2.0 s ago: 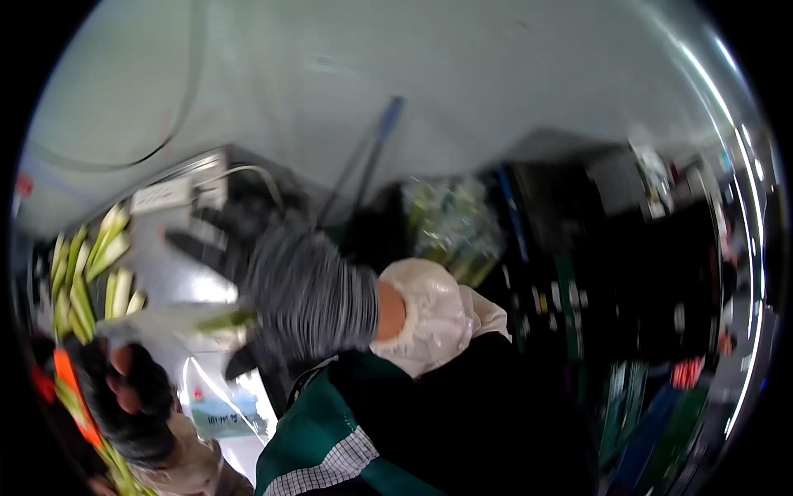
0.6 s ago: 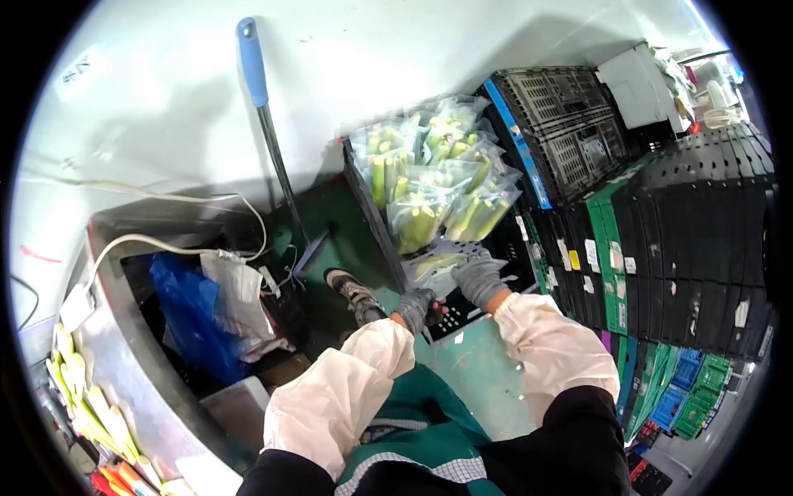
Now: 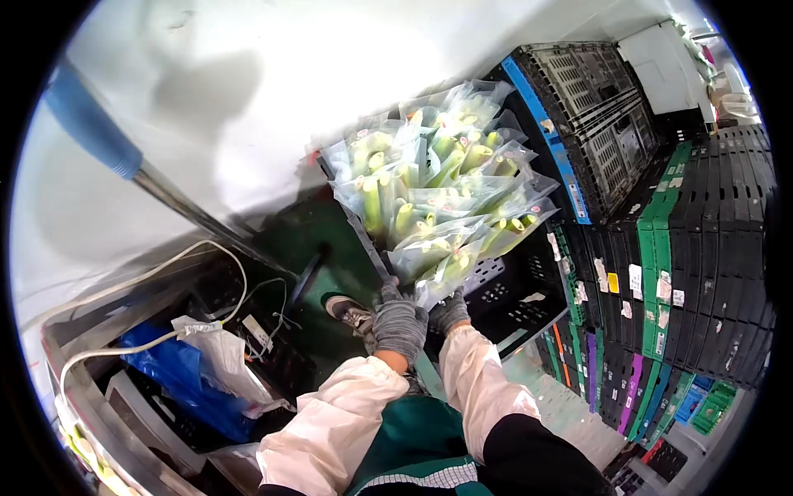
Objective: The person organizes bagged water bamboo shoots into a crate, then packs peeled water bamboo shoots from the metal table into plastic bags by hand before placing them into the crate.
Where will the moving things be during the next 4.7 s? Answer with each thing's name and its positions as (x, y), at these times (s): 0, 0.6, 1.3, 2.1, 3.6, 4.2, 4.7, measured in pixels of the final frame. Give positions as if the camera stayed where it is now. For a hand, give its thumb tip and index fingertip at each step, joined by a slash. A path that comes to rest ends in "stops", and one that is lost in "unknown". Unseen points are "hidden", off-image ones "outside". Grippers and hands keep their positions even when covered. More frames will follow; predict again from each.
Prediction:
clear bag filled with water bamboo shoots: (449, 273) (461, 264) (459, 258) (467, 259) (456, 246) (440, 258) (433, 248)
left hand: (417, 312)/(404, 290) (418, 285)/(411, 283) (415, 251)/(409, 237) (432, 219)/(440, 201) (463, 325)/(474, 311) (471, 294)/(465, 273) (465, 280)/(457, 254)
right hand: (446, 314)/(435, 298) (410, 289)/(419, 277) (409, 281)/(422, 261) (414, 260)/(421, 255) (523, 254)/(506, 258) (518, 228)/(503, 225) (518, 213)/(497, 205)

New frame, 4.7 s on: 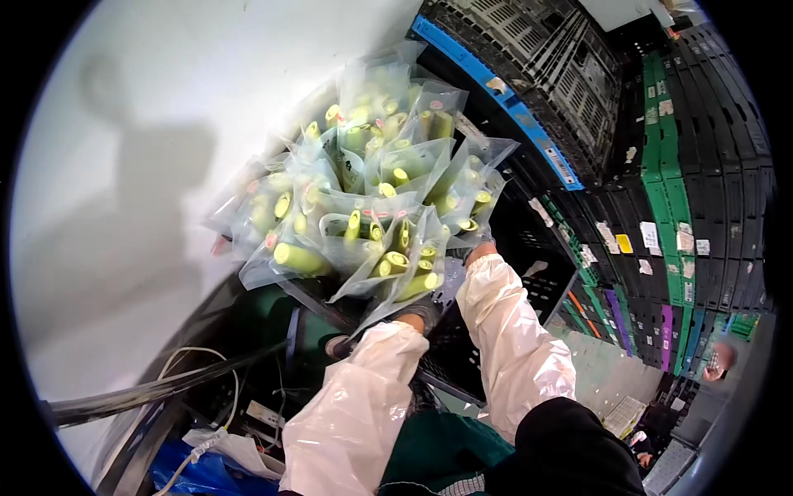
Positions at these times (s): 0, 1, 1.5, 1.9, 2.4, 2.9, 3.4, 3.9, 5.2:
right hand: (487, 203)/(460, 200) outside unknown

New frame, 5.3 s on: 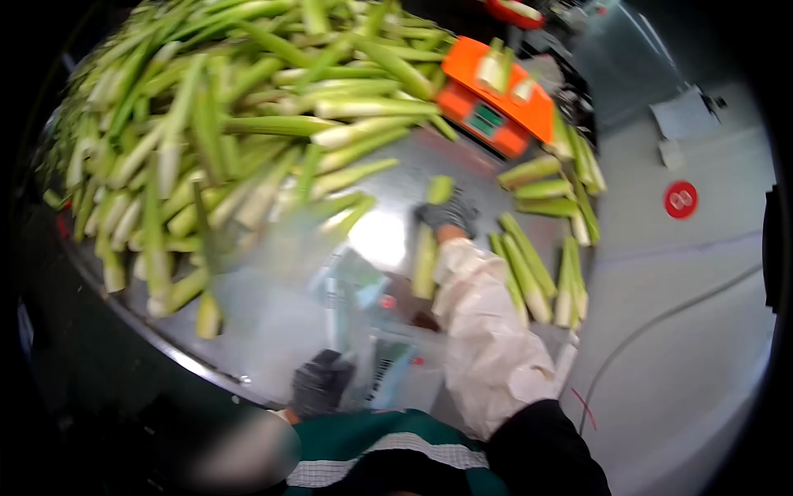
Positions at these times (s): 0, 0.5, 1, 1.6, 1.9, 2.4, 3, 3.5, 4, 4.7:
clear plastic bag with teal label: (310, 315) (268, 347) (303, 376) (331, 352) (338, 349) (340, 343) (329, 359) (349, 347) (353, 316) (357, 310)
bunch of three peeled water bamboo shoots: (430, 238) (471, 262) (517, 327) (437, 373) (439, 385) (425, 387) (425, 378) (427, 381) (421, 380) (436, 386)
left hand: (354, 369)/(347, 365) (346, 380)/(333, 338) (370, 402)/(377, 388) (385, 364)/(394, 340) (386, 365)/(387, 346) (373, 366)/(381, 352) (359, 379)/(368, 361) (371, 356)/(407, 332) (392, 350)/(423, 334) (392, 346)/(424, 334)
right hand: (428, 213)/(466, 188) (470, 202)/(488, 184) (562, 325)/(553, 311) (493, 395)/(489, 383) (502, 416)/(491, 396) (470, 424)/(488, 402) (444, 358)/(458, 331) (440, 376)/(456, 355) (439, 365)/(440, 348) outside/(491, 484)

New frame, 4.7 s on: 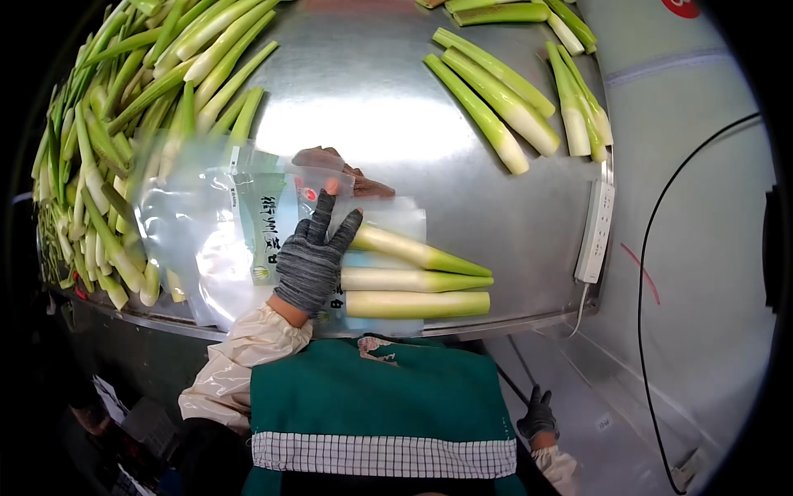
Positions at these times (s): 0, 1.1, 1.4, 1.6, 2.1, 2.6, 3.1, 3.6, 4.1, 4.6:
clear plastic bag with teal label: (242, 217) (244, 225) (243, 227) (243, 227) (235, 237) (238, 250) (231, 248) (230, 266) (232, 261) (260, 215)
bunch of three peeled water bamboo shoots: (411, 278) (411, 278) (411, 278) (414, 282) (399, 271) (394, 263) (415, 284) (379, 339) (382, 322) (382, 287)
left hand: (326, 242)/(357, 215) (328, 243)/(358, 215) (327, 243)/(354, 215) (326, 246)/(355, 215) (311, 258)/(336, 203) (307, 301)/(296, 281) (287, 288)/(279, 281) (293, 317)/(292, 300) (318, 326)/(326, 305) (290, 308)/(283, 301)
right hand: (520, 419)/(538, 389) (540, 322)/(539, 318) (536, 377)/(544, 361) (471, 335)/(482, 292) (445, 315)/(434, 259) (437, 309)/(432, 259) (449, 355)/(450, 285) (424, 399)/(408, 336) (432, 366)/(415, 311) (421, 357)/(417, 292)

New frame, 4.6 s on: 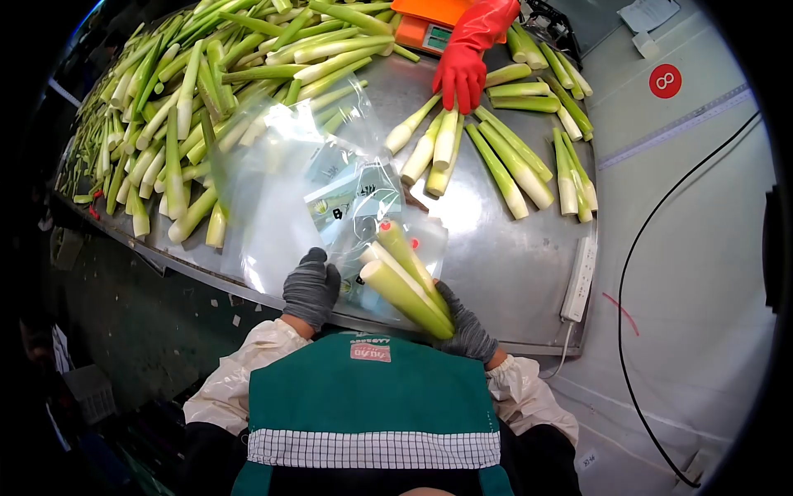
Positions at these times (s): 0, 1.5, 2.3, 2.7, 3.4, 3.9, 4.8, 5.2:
clear plastic bag with teal label: (337, 184) (339, 166) (346, 181) (354, 178) (431, 153) (506, 176) (461, 180) (494, 193)
bunch of three peeled water bamboo shoots: (405, 280) (391, 271) (395, 269) (406, 271) (433, 267) (464, 278) (443, 274) (448, 276)
left hand: (329, 268)/(324, 262) (336, 262)/(335, 264) (357, 281)/(362, 278) (378, 293)/(378, 283) (421, 266)/(393, 214) (444, 267)/(441, 261) (425, 268)/(431, 251) (429, 278)/(439, 273)
right hand: (430, 343)/(437, 283) (403, 321)/(426, 284) (395, 325)/(432, 281) (399, 325)/(427, 279) (418, 330)/(439, 274) (443, 331)/(466, 292) (423, 334)/(468, 299) (464, 317)/(477, 294)

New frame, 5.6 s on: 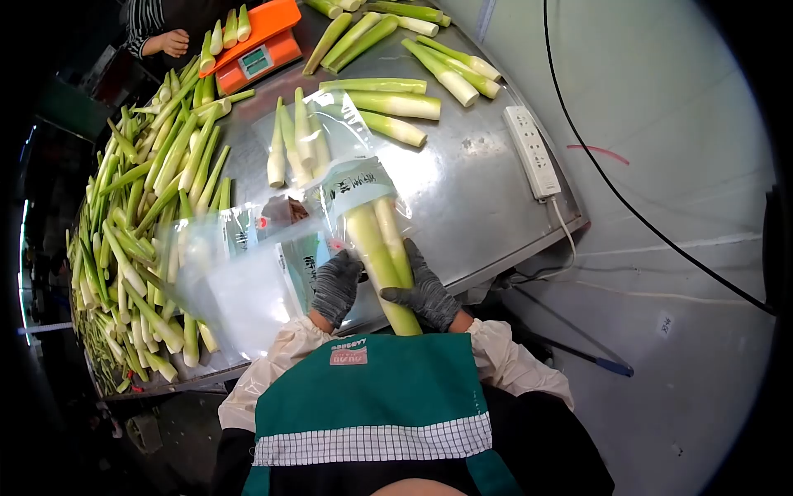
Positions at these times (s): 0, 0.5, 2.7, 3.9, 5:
clear plastic bag with teal label: (354, 184) (333, 176) (440, 176) (416, 222) (436, 232)
bunch of three peeled water bamboo shoots: (383, 258) (393, 245) (478, 166) (420, 228) (432, 243)
left hand: (358, 264)/(359, 263) (381, 274)/(373, 266) (367, 135)/(372, 142) (355, 139)/(371, 145) (398, 186)/(403, 168)
right hand: (383, 292)/(403, 244) (391, 284)/(419, 225) (461, 172)/(467, 175) (546, 142)/(541, 131) (517, 265)/(510, 241)

